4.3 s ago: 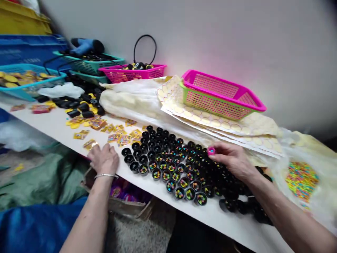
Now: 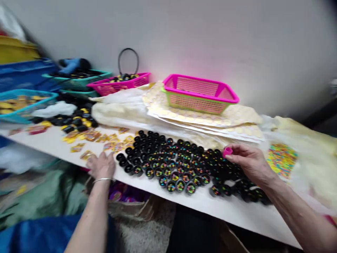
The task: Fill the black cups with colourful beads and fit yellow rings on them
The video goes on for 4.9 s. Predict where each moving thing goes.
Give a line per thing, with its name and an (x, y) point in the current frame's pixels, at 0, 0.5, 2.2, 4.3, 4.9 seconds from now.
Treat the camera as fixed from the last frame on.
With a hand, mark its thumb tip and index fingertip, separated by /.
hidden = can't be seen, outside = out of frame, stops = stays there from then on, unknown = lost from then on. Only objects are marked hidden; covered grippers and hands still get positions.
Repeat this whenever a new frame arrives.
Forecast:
small pink scoop cap: (227, 152) (157, 144) (214, 150) hidden hidden
right hand: (226, 156)/(225, 151) (160, 146)/(159, 148) (213, 155)/(211, 148) unknown

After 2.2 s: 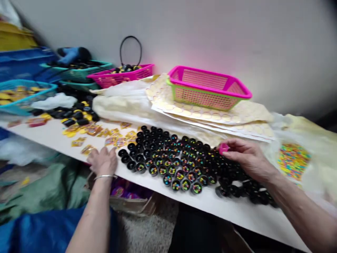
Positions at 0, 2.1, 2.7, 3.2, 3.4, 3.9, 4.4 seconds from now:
black cup with colourful beads: (176, 185) (176, 185) (176, 185) (176, 185) (176, 185) (173, 192) (169, 186)
left hand: (112, 147)/(106, 151) (112, 149)/(108, 151) (112, 150)/(108, 151) (112, 150)/(108, 151) (111, 149)/(108, 151) (151, 188)/(139, 166) (176, 195)/(173, 180)

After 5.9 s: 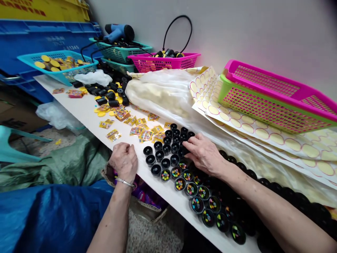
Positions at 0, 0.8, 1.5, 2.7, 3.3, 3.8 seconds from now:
right hand: (187, 155)/(187, 152) (197, 158)/(194, 146) (191, 161)/(187, 151) (188, 149)/(190, 154) (199, 152)/(196, 155) (201, 158)/(195, 158)

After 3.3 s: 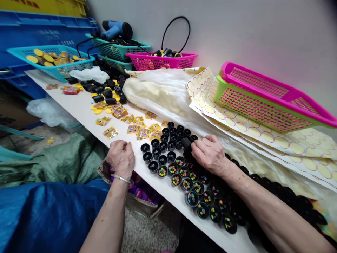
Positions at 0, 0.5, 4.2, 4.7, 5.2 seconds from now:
small pink scoop cap: hidden hidden outside (209, 162) (192, 153)
right hand: (195, 148)/(192, 152) (197, 154)/(191, 155) outside (209, 167)/(206, 161) (194, 153)/(193, 159)

